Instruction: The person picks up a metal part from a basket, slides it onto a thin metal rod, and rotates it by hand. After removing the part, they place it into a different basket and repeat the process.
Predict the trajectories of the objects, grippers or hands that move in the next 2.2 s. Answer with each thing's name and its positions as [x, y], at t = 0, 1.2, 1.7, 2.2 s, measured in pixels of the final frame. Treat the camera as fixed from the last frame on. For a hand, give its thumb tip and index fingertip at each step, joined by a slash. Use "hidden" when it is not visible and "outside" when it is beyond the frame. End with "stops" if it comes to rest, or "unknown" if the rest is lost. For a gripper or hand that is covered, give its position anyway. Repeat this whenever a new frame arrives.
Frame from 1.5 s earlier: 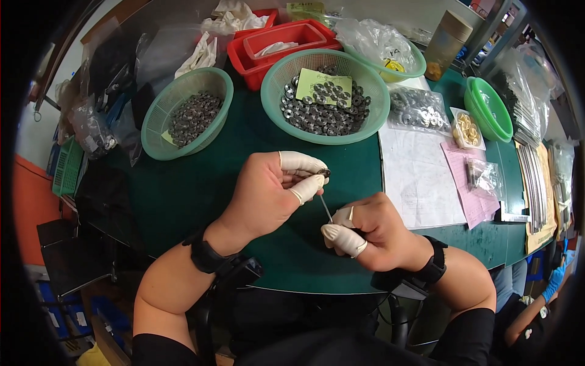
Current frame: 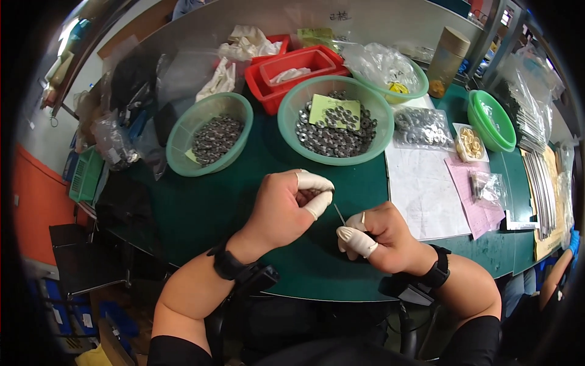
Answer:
left hand: [324, 199]/[328, 191] [316, 128]/[321, 124] [311, 184]/[315, 171] [327, 197]/[335, 183]
right hand: [345, 232]/[350, 251] [325, 225]/[337, 243] [338, 224]/[342, 241] [348, 224]/[352, 243]

